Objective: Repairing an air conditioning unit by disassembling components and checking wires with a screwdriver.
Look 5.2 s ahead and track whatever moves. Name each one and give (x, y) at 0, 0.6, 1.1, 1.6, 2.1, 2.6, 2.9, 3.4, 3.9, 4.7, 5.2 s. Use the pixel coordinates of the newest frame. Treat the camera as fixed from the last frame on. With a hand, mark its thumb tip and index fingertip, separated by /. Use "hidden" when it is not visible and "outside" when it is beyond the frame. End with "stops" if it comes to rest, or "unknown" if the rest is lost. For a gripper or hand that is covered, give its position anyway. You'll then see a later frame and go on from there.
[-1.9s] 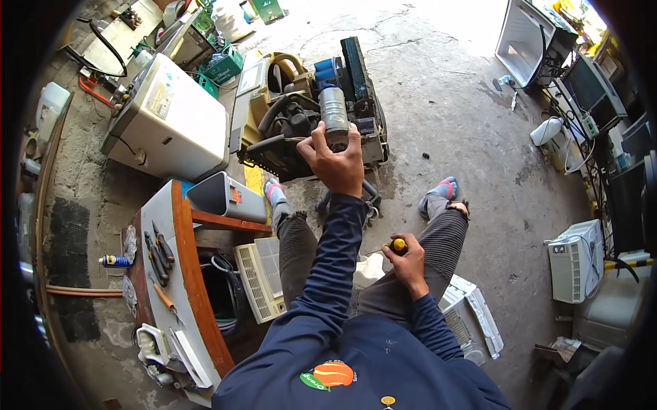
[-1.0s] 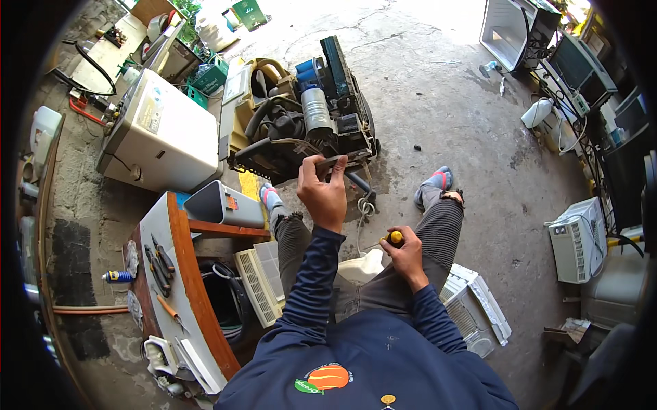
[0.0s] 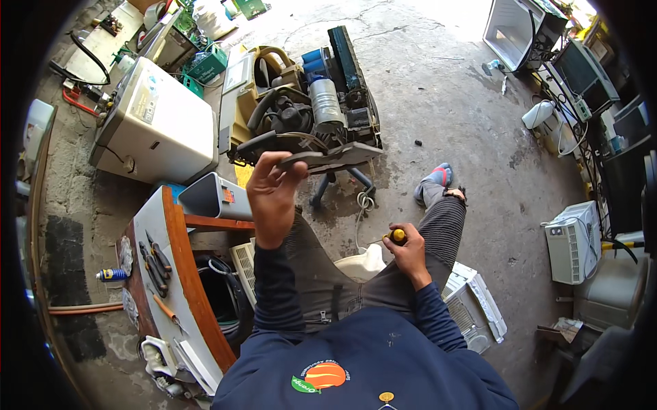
yellow and black screwdriver: (384, 235) (364, 234) (360, 225) (361, 223) (365, 219) (365, 218) (365, 219) (421, 221) (476, 221) (339, 256) (137, 277)
gray metal cover panel: (331, 159) (169, 293) outside (215, 409) (203, 382) (206, 384) (208, 404) stops
left hand: (307, 170)/(296, 159) (214, 314)/(206, 316) outside outside (206, 385)/(209, 390) (213, 389)/(213, 392) (179, 377)/(183, 378) (386, 246)/(384, 239) (300, 221)/(282, 202) (226, 231)/(195, 210) (178, 263)/(182, 260)

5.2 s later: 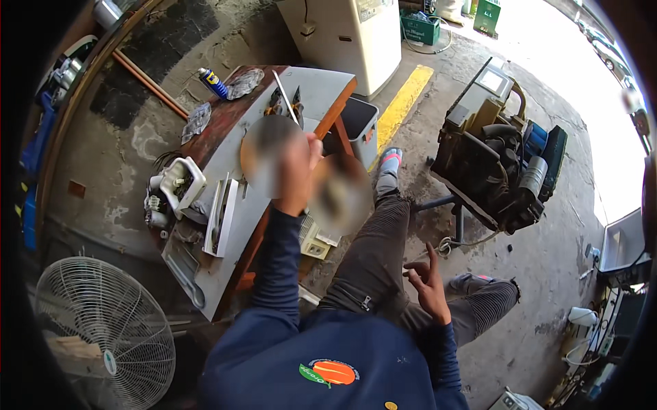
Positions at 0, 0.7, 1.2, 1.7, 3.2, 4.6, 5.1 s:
yellow and black screwdriver: (291, 115) (273, 136) (260, 152) stops
needle-nose pliers with black and orange handles: (297, 107) (297, 107) (297, 107) (297, 107) (297, 107) hidden (444, 231)
left hand: (317, 145)/(318, 146) (251, 112)/(242, 114) (487, 205)/(490, 183) (529, 197)/(523, 173) (528, 200)/(527, 173) (287, 95)/(277, 96) (442, 225)/(441, 202)
right hand: (411, 276)/(426, 247) (531, 229)/(540, 220) (530, 154)/(534, 148) (522, 146)/(529, 143) (547, 155)/(550, 153) (431, 266)/(435, 261) (435, 254)/(444, 228)

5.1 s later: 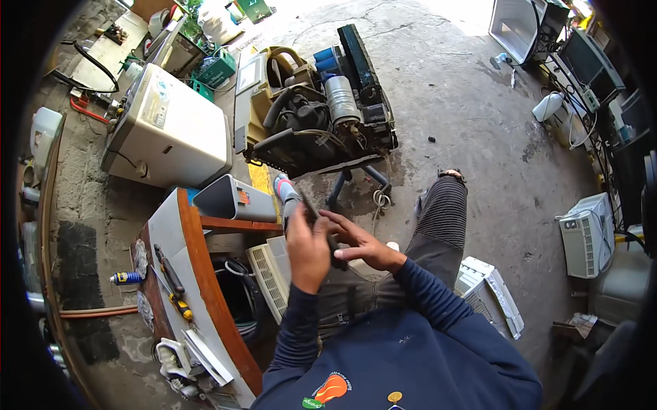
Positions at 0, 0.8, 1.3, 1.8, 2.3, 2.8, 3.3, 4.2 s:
needle-nose pliers with black and orange handles: (320, 225) (376, 116) (370, 120) (401, 190) (423, 187) (411, 196) stops
small silver cylindrical capacitor: hidden (350, 120) (352, 127) (370, 177) (376, 200) (364, 202) (359, 193) (375, 192)
left hand: (318, 221)/(301, 205) (343, 99)/(326, 119) (346, 100)/(330, 120) (345, 131)/(336, 143) (369, 193)/(380, 197) (368, 200)/(369, 194) (378, 200)/(352, 188) (405, 192)/(369, 194)
right hand: (341, 242)/(330, 216) (356, 131)/(369, 128) (357, 141)/(368, 133) (397, 186)/(397, 181) (404, 190)/(410, 186) (402, 196)/(407, 190) (402, 200)/(406, 189) (433, 222)/(439, 225)

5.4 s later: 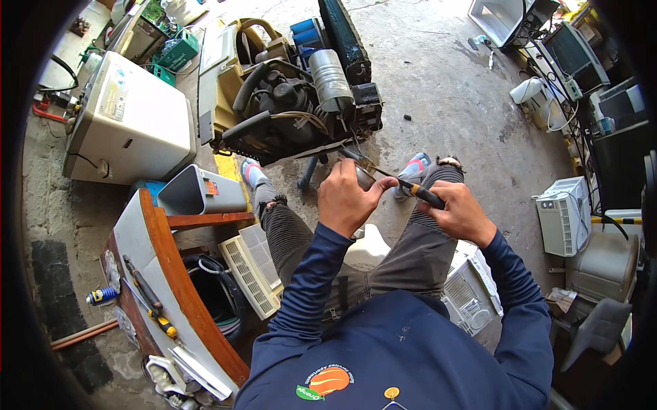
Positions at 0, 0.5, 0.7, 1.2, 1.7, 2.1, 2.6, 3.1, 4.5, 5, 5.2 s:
needle-nose pliers with black and orange handles: (414, 190) (412, 189) (414, 186) (398, 218) (422, 197) (416, 197) (412, 200) (406, 188) (409, 174) (432, 167) (424, 157)
small silver cylindrical capacitor: (363, 175) (360, 172) (360, 171) (366, 180) (358, 182) (352, 192) (353, 183) (361, 177) (363, 180) (395, 184) (394, 177)
left hand: (399, 181)/(354, 178) (398, 175)/(356, 175) (394, 173)/(353, 174) (387, 181)/(359, 168) (380, 180)/(354, 172) (341, 175)/(351, 172) (379, 184)/(354, 172) (390, 179)/(360, 174) (390, 179)/(364, 174) (389, 177)/(396, 165) (381, 173)/(393, 161)
right hand: (426, 205)/(435, 205) (426, 209)/(433, 212) (422, 207)/(431, 214) (417, 223)/(421, 217) (429, 217)/(431, 210) (420, 217)/(424, 211) (417, 218)/(422, 213) (418, 206)/(424, 203) (410, 202)/(418, 203) (407, 199)/(418, 186) (390, 190)/(406, 175)

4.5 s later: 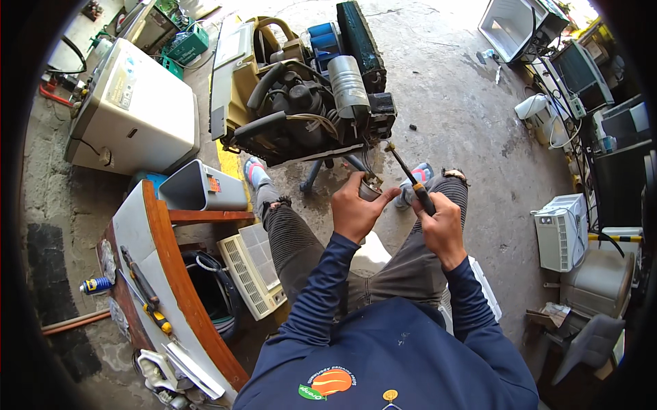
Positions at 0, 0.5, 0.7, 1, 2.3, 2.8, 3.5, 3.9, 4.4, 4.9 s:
needle-nose pliers with black and orange handles: (416, 184) (439, 179) (431, 169) (432, 164) hidden (416, 165) (415, 166) (415, 166) stops
small silver cylindrical capacitor: (370, 188) (402, 193) (401, 186) (403, 188) hidden (393, 189) stops
left hand: (397, 188)/(371, 181) (396, 186)/(403, 175) (388, 182)/(400, 170) (371, 184)/(371, 181) (362, 152)/(357, 141) (358, 149)/(361, 145) (354, 148)/(355, 150) (359, 148)/(362, 145) (364, 161)/(365, 156) (348, 198)/(351, 189)
right hand: (415, 212)/(422, 213) (412, 208)/(424, 196) (396, 199)/(413, 185) (403, 195)/(419, 183) unknown

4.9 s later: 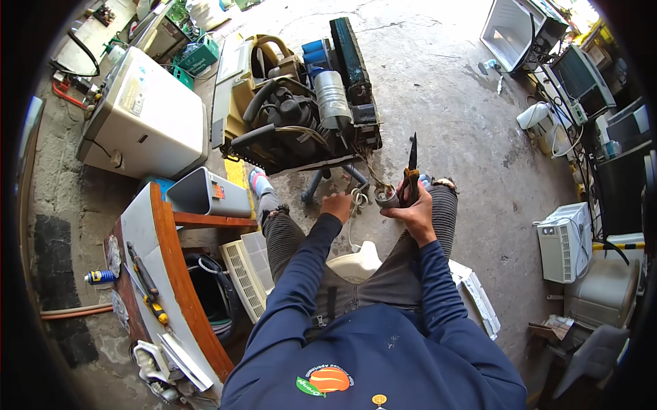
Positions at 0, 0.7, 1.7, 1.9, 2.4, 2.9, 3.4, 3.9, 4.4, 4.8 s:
needle-nose pliers with black and orange handles: (411, 173) (415, 173) (408, 174) (408, 175) (406, 174) (406, 177) (411, 158) (318, 60) (341, 100) (177, 192)
small silver cylindrical capacitor: (387, 198) (349, 197) (365, 180) (341, 169) (336, 139) (334, 130) (332, 123) hidden hidden hidden
left hand: (345, 207)/(349, 198) (362, 204)/(355, 191) (375, 200)/(354, 165) (365, 185)/(337, 162) (355, 137)/(330, 148) (342, 130)/(324, 141) (339, 111)/(314, 123) (328, 96)/(330, 94) (291, 158)/(306, 147) (181, 207)/(182, 210)
right hand: (384, 211)/(400, 194) (394, 198)/(401, 193) (396, 192)/(401, 199) (396, 191)/(401, 198) (395, 191)/(399, 198) (393, 194)/(397, 200) (402, 172)/(413, 167) (318, 75)/(327, 69) (326, 121)/(334, 108) (362, 199)/(360, 200)

